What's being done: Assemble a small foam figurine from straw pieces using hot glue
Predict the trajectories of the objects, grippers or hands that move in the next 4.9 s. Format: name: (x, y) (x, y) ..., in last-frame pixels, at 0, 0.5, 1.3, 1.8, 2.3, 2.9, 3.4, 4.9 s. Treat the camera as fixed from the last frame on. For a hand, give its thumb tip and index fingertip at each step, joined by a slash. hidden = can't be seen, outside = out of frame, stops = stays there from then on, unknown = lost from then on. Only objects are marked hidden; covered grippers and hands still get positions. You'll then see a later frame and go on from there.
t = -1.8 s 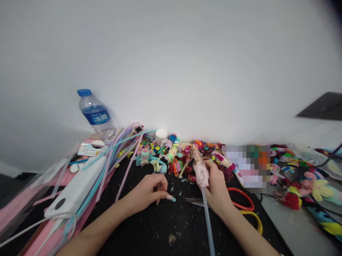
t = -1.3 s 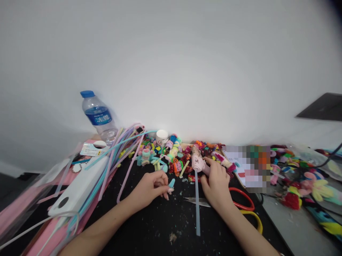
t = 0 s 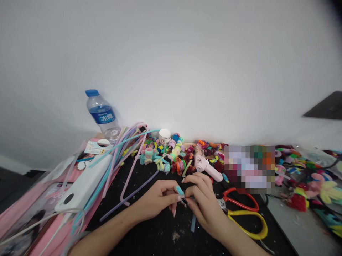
pink hot glue gun: (203, 163) (203, 163) (203, 163) (202, 163) (212, 163) (204, 180) stops
short light blue pipe cleaner piece: (180, 192) (182, 194) (186, 199) (173, 173) (169, 167) (171, 170) (172, 171) (170, 169)
left hand: (185, 198)/(181, 203) (183, 197)/(182, 206) (183, 198)/(183, 205) (170, 175)/(173, 180) (166, 171)/(167, 177) (167, 174)/(170, 180) (168, 176)/(171, 182) (166, 174)/(170, 178)
right hand: (189, 197)/(187, 200) (194, 194)/(190, 198) (199, 191)/(193, 196) (211, 175)/(211, 159) (212, 170)/(211, 160) (198, 184)/(203, 188) (198, 184)/(200, 187) (198, 183)/(201, 185)

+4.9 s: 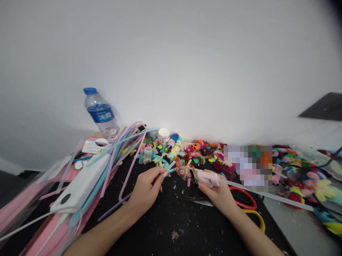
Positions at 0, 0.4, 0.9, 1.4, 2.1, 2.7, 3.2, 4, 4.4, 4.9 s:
pink hot glue gun: (205, 177) (206, 176) (206, 176) (206, 177) (204, 159) stops
short light blue pipe cleaner piece: (169, 168) (169, 168) (169, 168) (169, 166) (172, 170) (182, 188) (183, 186) (183, 188) (183, 188) (180, 192)
left hand: (165, 173)/(169, 177) (165, 173)/(168, 177) (164, 172)/(167, 176) (164, 171)/(166, 174) (168, 173)/(171, 179) (178, 189)/(178, 197) (178, 188)/(179, 196) (178, 189)/(179, 198) (177, 189)/(179, 191) (178, 196)/(181, 192)
right hand: (197, 182)/(200, 184) (198, 181)/(199, 182) (198, 180)/(201, 182) (198, 180)/(203, 183) (211, 172)/(211, 156) (189, 193)/(183, 177) (191, 188)/(186, 180) (193, 188)/(188, 185) (192, 187)/(188, 185) (190, 191)/(185, 189)

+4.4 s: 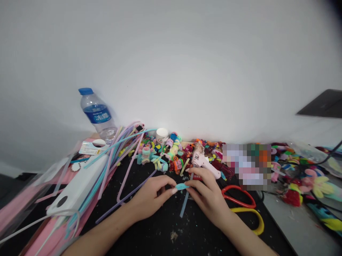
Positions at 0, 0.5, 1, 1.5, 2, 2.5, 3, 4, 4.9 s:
short light blue pipe cleaner piece: (181, 187) (179, 191) (178, 192) stops
left hand: (175, 189)/(177, 190) (176, 196)/(180, 192) (175, 193)/(180, 191) (175, 195)/(180, 194) (175, 195)/(180, 196) (175, 194)/(181, 197) (174, 194)/(181, 196) (177, 197)/(181, 193) (177, 197)/(181, 194)
right hand: (191, 186)/(186, 184) (188, 190)/(183, 189) (187, 192)/(183, 191) stops

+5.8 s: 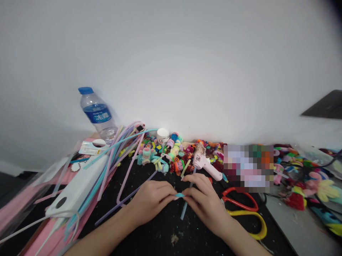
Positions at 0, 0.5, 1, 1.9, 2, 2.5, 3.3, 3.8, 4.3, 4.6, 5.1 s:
short light blue pipe cleaner piece: (180, 195) (179, 195) (179, 195) (179, 193) (179, 193) (179, 193) (182, 187) (185, 182) (185, 183) (185, 182) (179, 191)
left hand: (176, 196)/(177, 197) (175, 196)/(176, 198) (175, 195)/(176, 198) (174, 193)/(175, 196) (173, 193)/(174, 196) (174, 192)/(172, 198) (168, 181)/(173, 183) (164, 173)/(165, 181) (165, 171)/(167, 188) (167, 175)/(161, 187) (173, 193)/(177, 192)
right hand: (186, 194)/(183, 195) (187, 193)/(184, 197) (187, 194)/(184, 198) (188, 192)/(185, 195) (187, 191)/(185, 195) (188, 192)/(185, 195) (191, 188)/(189, 191) (194, 184)/(191, 186) (194, 184)/(191, 187) (193, 184)/(191, 187) (189, 191)/(185, 192)

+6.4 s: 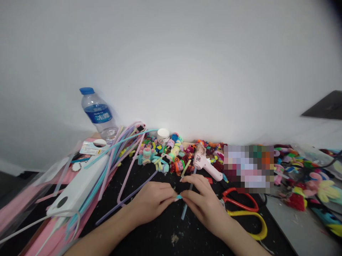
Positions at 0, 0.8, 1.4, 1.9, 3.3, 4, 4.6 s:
short light blue pipe cleaner piece: (179, 197) (179, 194) (179, 198) (180, 194) (180, 188) (180, 190) (179, 193)
left hand: (175, 197)/(174, 205) (174, 193)/(174, 198) (176, 197)/(177, 202) (175, 195)/(178, 196) (171, 189)/(177, 182) (172, 191)/(178, 190) (174, 193)/(176, 196)
right hand: (186, 196)/(181, 198) (188, 192)/(184, 194) (186, 196)/(182, 200) (189, 193)/(185, 195) (191, 188)/(188, 191) (190, 190)/(186, 193) (188, 192)/(185, 196)

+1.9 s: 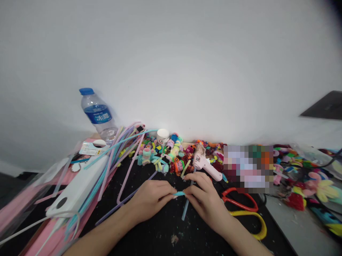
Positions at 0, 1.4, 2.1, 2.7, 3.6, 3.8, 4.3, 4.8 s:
left hand: (175, 195)/(178, 196) (171, 189)/(177, 182) (172, 192)/(178, 190) (173, 194)/(176, 196) (177, 198)/(178, 202) (177, 196)/(178, 199) (174, 193)/(177, 196) (174, 191)/(177, 192)

